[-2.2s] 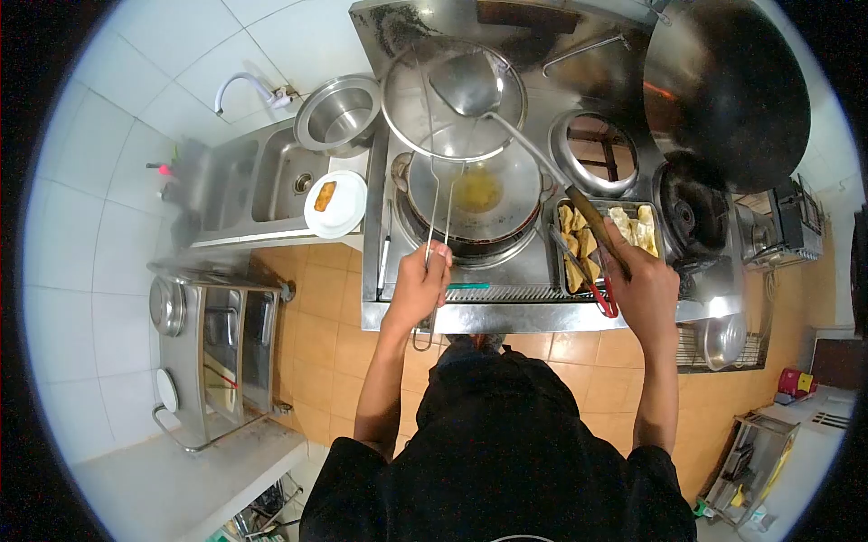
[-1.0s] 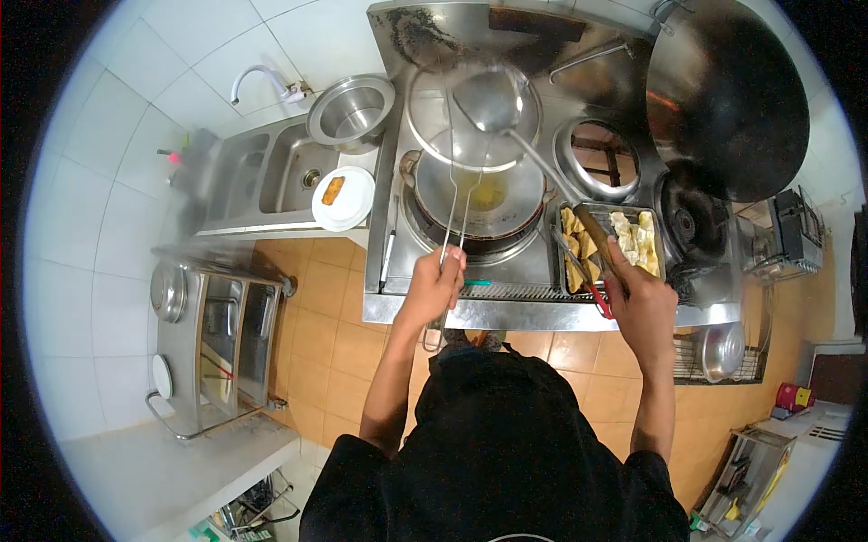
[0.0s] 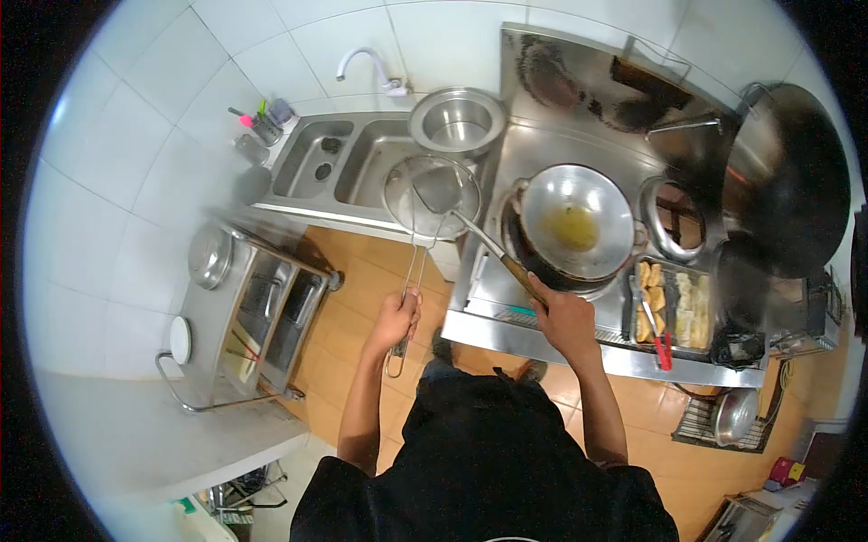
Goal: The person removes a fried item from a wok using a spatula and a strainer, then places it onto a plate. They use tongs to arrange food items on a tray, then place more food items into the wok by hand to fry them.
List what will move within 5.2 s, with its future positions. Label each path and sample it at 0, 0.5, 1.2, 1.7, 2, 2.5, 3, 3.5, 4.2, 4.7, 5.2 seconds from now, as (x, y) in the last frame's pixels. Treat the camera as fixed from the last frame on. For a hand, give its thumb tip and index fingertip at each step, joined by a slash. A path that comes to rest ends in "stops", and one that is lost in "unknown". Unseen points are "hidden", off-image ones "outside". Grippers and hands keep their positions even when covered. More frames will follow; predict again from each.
wire mesh strainer: (430, 203) (394, 214) (392, 213) (393, 221) (394, 224) (399, 227) (397, 222) (397, 220) (395, 218) (387, 216) (371, 212)
metal spatula with wooden handle: (488, 241) (450, 241) (459, 232) (445, 219) (453, 217) (459, 202) (453, 212) (456, 208) (460, 205) (455, 199) (455, 191)
golden-brown fried roll: hidden (398, 214) (397, 207) (398, 210) (398, 212) (400, 215) (402, 208) (398, 202) hidden hidden (423, 200)
left hand: (416, 288)/(419, 302) (385, 272)/(388, 286) (388, 272)/(390, 287) (388, 278)/(391, 290) (386, 282)/(390, 295) (389, 281)/(393, 295) (393, 281)/(398, 293) (393, 279)/(394, 287) (388, 268)/(390, 282) (382, 268)/(384, 282) (365, 272)/(369, 285)
right hand: (540, 301)/(537, 275) (491, 281)/(488, 261) (526, 235)/(515, 222) (502, 211)/(493, 201) (508, 210)/(498, 201) (516, 201)/(521, 193) (499, 207)/(499, 202) (503, 203)/(505, 197) (508, 207)/(512, 201) (502, 203)/(507, 196) (501, 198)/(497, 188)

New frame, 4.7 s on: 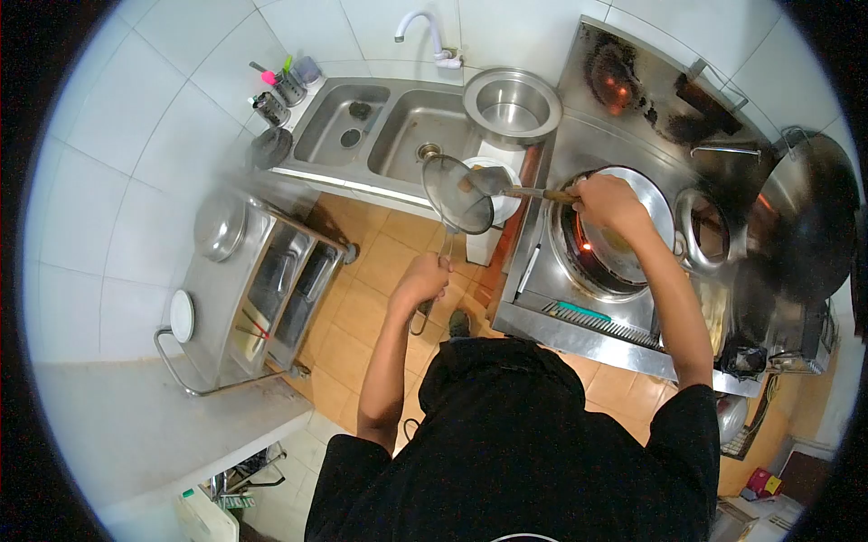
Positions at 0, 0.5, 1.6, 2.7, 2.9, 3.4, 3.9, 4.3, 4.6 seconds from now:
wire mesh strainer: (456, 199) (440, 193) (443, 176) (447, 183) (443, 184) (441, 197) (441, 199) (414, 200) (423, 200)
metal spatula with wooden handle: (534, 192) (541, 185) (548, 202) (547, 207) (552, 198) (549, 189) (543, 188) (539, 195) (542, 198)
golden-brown fried roll: hidden (505, 190) (486, 184) (500, 170) (487, 176) stops
left hand: (447, 256)/(446, 271) (430, 261)/(431, 274) (438, 240)/(440, 254) (437, 248)/(436, 260) (436, 250)/(434, 267) (448, 263)/(448, 275) (442, 273)/(442, 284) (425, 272)/(427, 284) (431, 270)/(434, 282)
right hand: (585, 205)/(588, 198) (590, 202)/(583, 190) (604, 224)/(597, 210) (597, 231)/(591, 215) (604, 229)/(598, 212) (593, 212)/(591, 200) (591, 211)/(587, 198) (592, 227)/(585, 214) (590, 234)/(585, 219)

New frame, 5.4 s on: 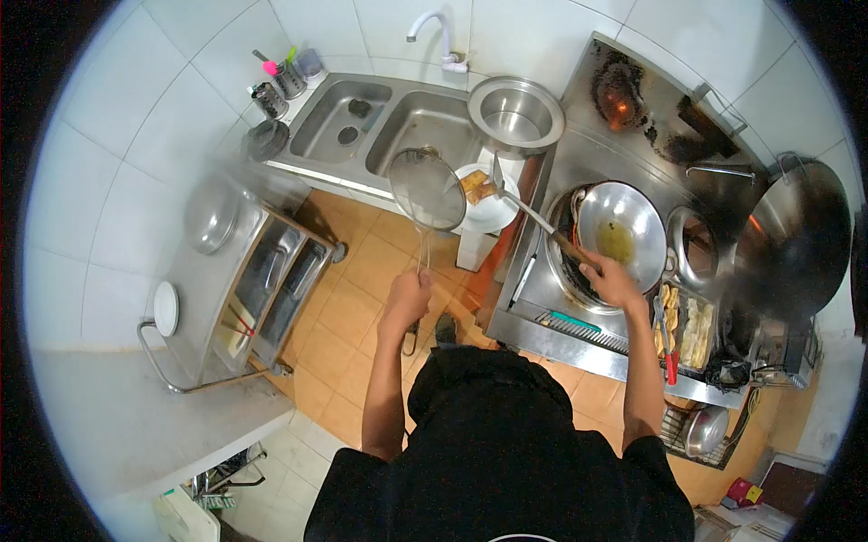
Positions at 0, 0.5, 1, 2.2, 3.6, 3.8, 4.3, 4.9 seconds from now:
wire mesh strainer: (427, 195) (435, 199) (507, 234) (540, 245) (504, 184) (512, 180) (545, 171) (545, 163)
metal spatula with wooden handle: (537, 218) (517, 243) (563, 292) (595, 293) (582, 281) (592, 285) (621, 282) (608, 274)
left hand: (427, 269)/(427, 282) (432, 308)/(433, 320) (475, 338)/(471, 348) (523, 353)/(524, 361) (432, 268)/(431, 271) (442, 269)/(441, 273) (482, 258)/(478, 263) (473, 243)/(466, 247)
right hand: (582, 264)/(583, 250) (527, 333)/(533, 336) (554, 367)/(552, 377) (585, 389)/(587, 383) (523, 341)/(519, 357) (534, 343)/(529, 357) (572, 331)/(569, 346) (558, 322)/(555, 339)

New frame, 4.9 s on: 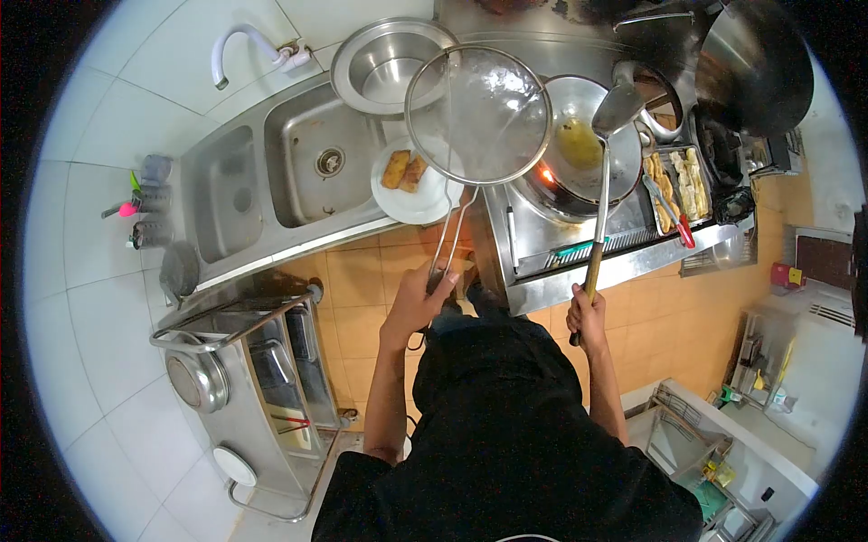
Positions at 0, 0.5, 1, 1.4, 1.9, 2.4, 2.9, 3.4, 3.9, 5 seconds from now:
wire mesh strainer: (476, 123) (475, 131) (485, 143) (497, 146) (566, 172) (530, 193) (483, 185) (450, 191) (468, 171) (595, 207)
metal spatula with wooden handle: (602, 203) (601, 231) (599, 243) (612, 220) (641, 220) (641, 219) (620, 228) (591, 229) (608, 232) (629, 242)
left hand: (455, 271)/(449, 274) (451, 279)/(446, 282) (458, 295)/(453, 294) (486, 305)/(481, 305) (589, 310)/(583, 310) (563, 329)/(558, 328) (496, 331)/(492, 331) (467, 332)/(467, 332) (476, 322)/(474, 323) (618, 318)/(619, 314)
right hand: (577, 281)/(581, 297) (568, 309)/(571, 326) (566, 320)/(569, 334) (587, 299)/(592, 315) (643, 292)/(640, 299) (631, 295)/(635, 302) (594, 305)/(597, 314) (571, 307)/(575, 321) (581, 308)/(583, 321) (654, 306)/(651, 310)

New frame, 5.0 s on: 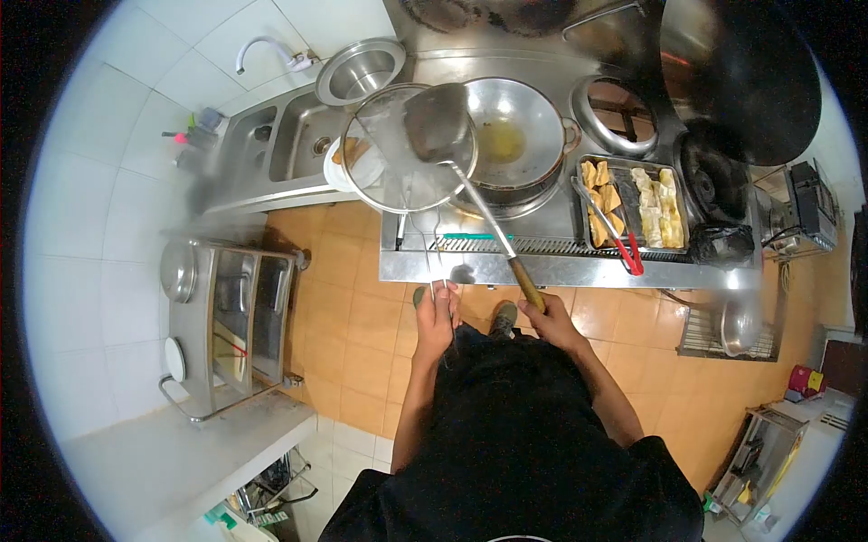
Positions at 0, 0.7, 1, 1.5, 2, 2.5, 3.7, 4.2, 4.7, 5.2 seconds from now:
wire mesh strainer: (411, 156) (337, 207) (346, 210) (338, 222) (354, 214) (360, 200) (392, 199) (391, 206) (334, 192) (311, 205)
metal spatula with wooden handle: (488, 215) (395, 256) (389, 267) (382, 274) (390, 267) (390, 256) (424, 249) (441, 234) (395, 244) (351, 253)
left hand: (443, 286)/(455, 288) (446, 281)/(440, 283) (441, 290)/(437, 291) (429, 292)/(425, 291) (435, 287)/(433, 285) (426, 276)/(424, 276) (458, 267)/(455, 273) (449, 276)/(457, 280) (431, 261)/(420, 268) (385, 279)/(383, 278)
right hand: (520, 302)/(525, 313) (461, 316)/(465, 302) (461, 317)/(461, 312) (480, 301)/(483, 262) (506, 297)/(509, 264) (572, 297)/(578, 280) (482, 308)/(482, 291) (488, 296)/(492, 283) (456, 314)/(456, 294) (414, 232)/(419, 233)

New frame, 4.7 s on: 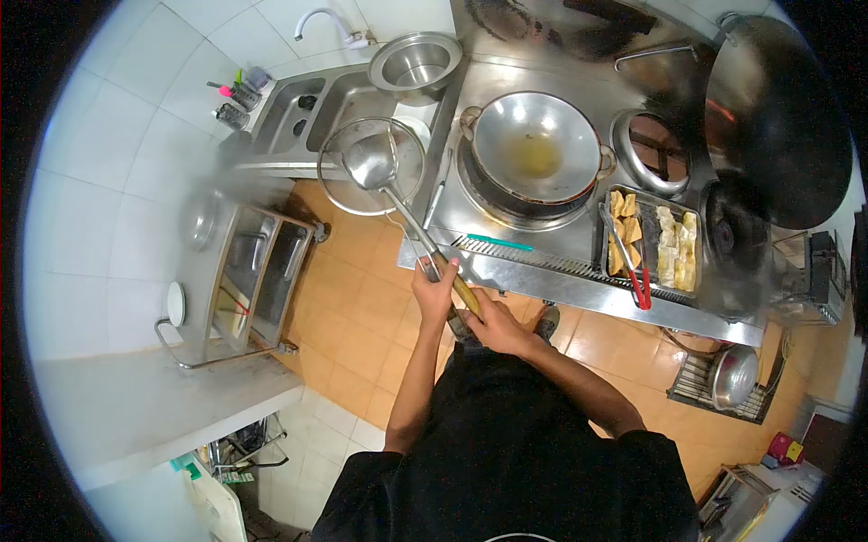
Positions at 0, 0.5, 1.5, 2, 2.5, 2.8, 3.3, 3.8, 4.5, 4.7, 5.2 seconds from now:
wire mesh strainer: (373, 172) (348, 179) (357, 181) (335, 196) (332, 198) (344, 191) (356, 182) (408, 179) (429, 193) stops
metal spatula with wooden handle: (422, 233) (377, 233) (374, 239) (357, 253) (353, 252) (362, 247) (372, 240) (414, 238) (438, 252) stops
long white-handled stove lighter: (435, 202) (435, 202) (435, 202) (431, 204) (450, 194) (452, 197) (476, 224) (535, 286) (580, 288) (587, 286) (584, 280)
left hand: (453, 256)/(441, 260) (406, 264)/(403, 263) (394, 273)/(392, 271) (382, 286)/(379, 286) (376, 284)/(374, 283) (382, 282)/(381, 280) (391, 274)/(390, 273) (429, 275)/(428, 274) (455, 282)/(455, 282) stops
right hand: (466, 311)/(470, 292) (441, 225)/(445, 227) (448, 283)/(457, 284) (419, 220)/(439, 221) (449, 222)/(456, 218) (457, 223)/(464, 219) (488, 246)/(483, 266) (544, 316)/(541, 317) (588, 310)/(585, 314) (597, 310)/(587, 315) (588, 304)/(581, 311)

